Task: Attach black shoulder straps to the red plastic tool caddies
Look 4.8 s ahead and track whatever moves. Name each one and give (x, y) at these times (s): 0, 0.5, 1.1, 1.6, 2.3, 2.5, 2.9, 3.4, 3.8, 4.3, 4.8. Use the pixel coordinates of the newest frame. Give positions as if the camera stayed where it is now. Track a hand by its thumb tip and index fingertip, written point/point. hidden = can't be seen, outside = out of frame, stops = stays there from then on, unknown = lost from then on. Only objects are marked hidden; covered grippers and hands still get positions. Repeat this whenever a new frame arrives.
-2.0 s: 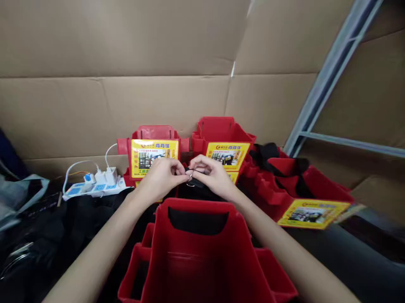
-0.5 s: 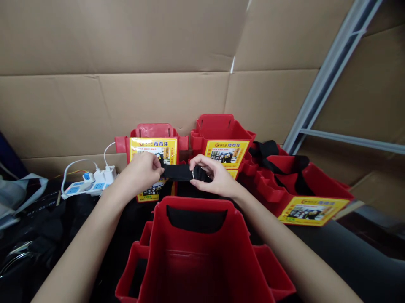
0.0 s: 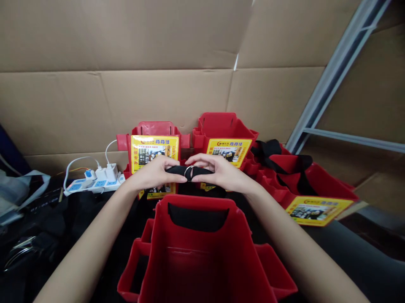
black shoulder strap with metal rings: (189, 173) (189, 175) (199, 139) (200, 225) (186, 222) (188, 217) (194, 202) (181, 220) (195, 216) (195, 219) (185, 192)
left hand: (188, 179)/(180, 180) (187, 181)/(181, 182) (179, 149)/(183, 144) (201, 263)/(208, 272) (162, 192)/(167, 193) (166, 184)/(170, 188) (162, 176)/(167, 166) (160, 200)/(175, 190) (182, 200)/(183, 202) (168, 201)/(185, 204) (162, 175)/(170, 176)
right hand: (194, 179)/(187, 165) (196, 179)/(188, 170) (228, 145)/(224, 142) (256, 286)/(223, 293) (192, 191)/(179, 180) (189, 185)/(183, 176) (226, 197)/(206, 194) (206, 190)/(200, 189) (206, 210)/(207, 215) (203, 201)/(200, 205) (198, 211)/(191, 206)

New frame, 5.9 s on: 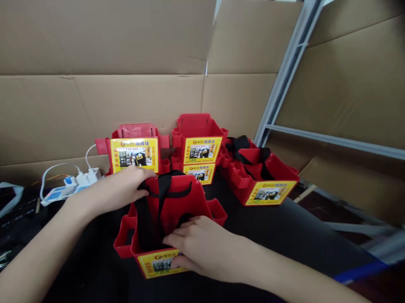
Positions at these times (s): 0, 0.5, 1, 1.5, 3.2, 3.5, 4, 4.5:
red plastic tool caddy: (174, 224) (219, 208) (272, 116) (258, 128) (244, 127) stops
black shoulder strap with metal rings: (155, 210) (214, 191) (265, 97) (251, 107) (239, 116) stops
red plastic tool caddy: (199, 140) (199, 140) (199, 140) (199, 140) (201, 192) (172, 208) (173, 215) (173, 217)
black shoulder strap with metal rings: hidden hidden hidden hidden hidden hidden (112, 207) (155, 149)
left hand: (149, 190)/(158, 177) (127, 222)/(130, 194) (141, 245)/(152, 224) (142, 240)/(152, 222) (143, 243)/(151, 228) (116, 218)/(119, 206) (116, 207)/(117, 208) (152, 160)/(155, 158)
right hand: (177, 257)/(168, 245) (254, 231)/(242, 230) (281, 121)/(280, 119) (270, 128)/(265, 130) (225, 209)/(238, 215) (185, 229)/(186, 239) (182, 252)/(170, 239) (151, 146)/(149, 133)

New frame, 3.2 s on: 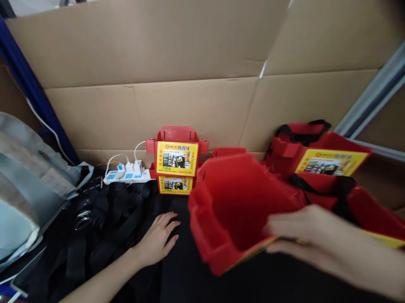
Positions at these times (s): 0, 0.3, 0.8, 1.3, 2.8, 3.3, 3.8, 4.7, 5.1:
red plastic tool caddy: (244, 210) (207, 215) (207, 222) (208, 224) (208, 224) (208, 224) (208, 224) (211, 232) (214, 232)
black shoulder strap with metal rings: hidden hidden (153, 199) (199, 159) (201, 153) (236, 146) (253, 172) (237, 188) (242, 194)
left hand: (175, 236)/(182, 225) (155, 209)/(157, 199) (157, 201)/(157, 201) (194, 168)/(196, 166) (186, 149)/(195, 146) (134, 171)/(138, 171) (162, 164)/(158, 172) (136, 228)/(143, 230) (184, 208)/(191, 193)
right hand: (272, 237)/(288, 247) (220, 239)/(220, 248) (215, 258)/(204, 243) (197, 158)/(195, 143) (197, 151)/(199, 154) unknown

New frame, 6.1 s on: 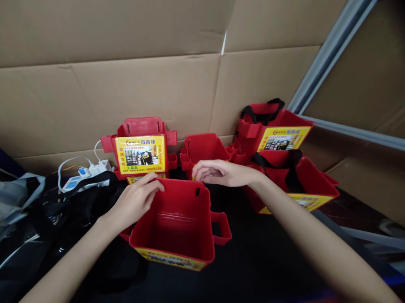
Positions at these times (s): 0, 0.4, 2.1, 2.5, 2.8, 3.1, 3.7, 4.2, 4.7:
red plastic tool caddy: (176, 223) (177, 223) (176, 217) (169, 221) (177, 220) (177, 219) (181, 235) (184, 233) (184, 219)
black shoulder strap with metal rings: (206, 181) (198, 193) (112, 274) (133, 217) (147, 206) (144, 192) (174, 244) (184, 235) (170, 223)
left hand: (153, 189)/(161, 192) (155, 188)/(162, 191) (8, 214)/(62, 198) (134, 212)/(134, 229) (152, 214)/(143, 179) (142, 190)/(143, 191) (146, 191)/(142, 194) (156, 191)/(154, 190) (147, 195)/(146, 199)
right hand: (203, 183)/(193, 180) (202, 189)/(196, 195) (186, 221)/(187, 227) (168, 197)/(149, 184) (156, 194)/(156, 198) (165, 179)/(161, 172) (169, 184)/(158, 181) (168, 185)/(162, 188) (186, 168)/(183, 172)

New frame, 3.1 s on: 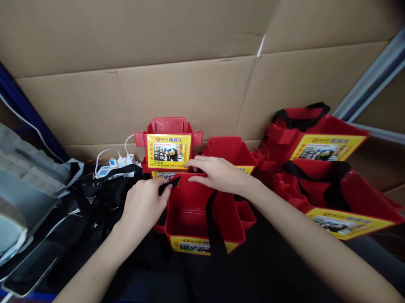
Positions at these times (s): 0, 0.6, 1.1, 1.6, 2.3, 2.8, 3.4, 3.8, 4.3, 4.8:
red plastic tool caddy: (202, 215) (204, 231) (206, 231) (206, 218) (195, 224) (195, 222) (191, 225) (187, 236) (191, 233) (191, 233)
black shoulder strap with metal rings: (170, 186) (197, 239) (205, 232) (192, 219) (198, 173) (191, 210) (202, 199) (207, 187) (217, 166) (217, 167)
left hand: (168, 184)/(168, 185) (172, 186)/(167, 187) (180, 187)/(177, 186) (172, 189)/(170, 193) (167, 196)/(173, 200) (170, 192)/(173, 198) (184, 187)/(191, 172) (177, 191)/(179, 180) (219, 173)/(219, 154) (221, 176)/(213, 173)
right hand: (190, 177)/(186, 169) (193, 181)/(182, 178) (191, 183)/(186, 185) (209, 168)/(205, 172) (232, 161)/(228, 160) (216, 166)/(212, 167) (209, 175)/(205, 176) unknown

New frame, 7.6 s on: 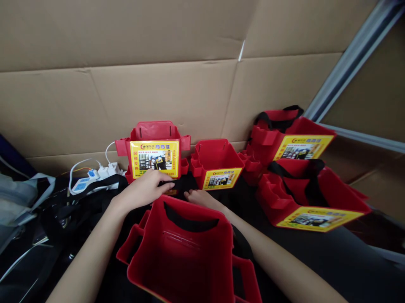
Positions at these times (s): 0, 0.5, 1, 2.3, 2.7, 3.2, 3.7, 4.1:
black shoulder strap with metal rings: (180, 185) (175, 194) (186, 177) (185, 176) (186, 176) (185, 176) (186, 178) (187, 178)
left hand: (174, 185)/(175, 189) (163, 191)/(161, 198) (178, 181)/(181, 182) (175, 171)/(179, 173) (178, 180)/(184, 179) (178, 177)/(180, 178) (179, 181)/(181, 182) (184, 184)/(182, 177)
right hand: (190, 197)/(187, 197) (188, 199)/(185, 195) (193, 165)/(191, 163) (190, 173)/(191, 175) (192, 171)/(191, 171) (188, 174)/(189, 172) (187, 178)/(186, 172) (191, 174)/(194, 175)

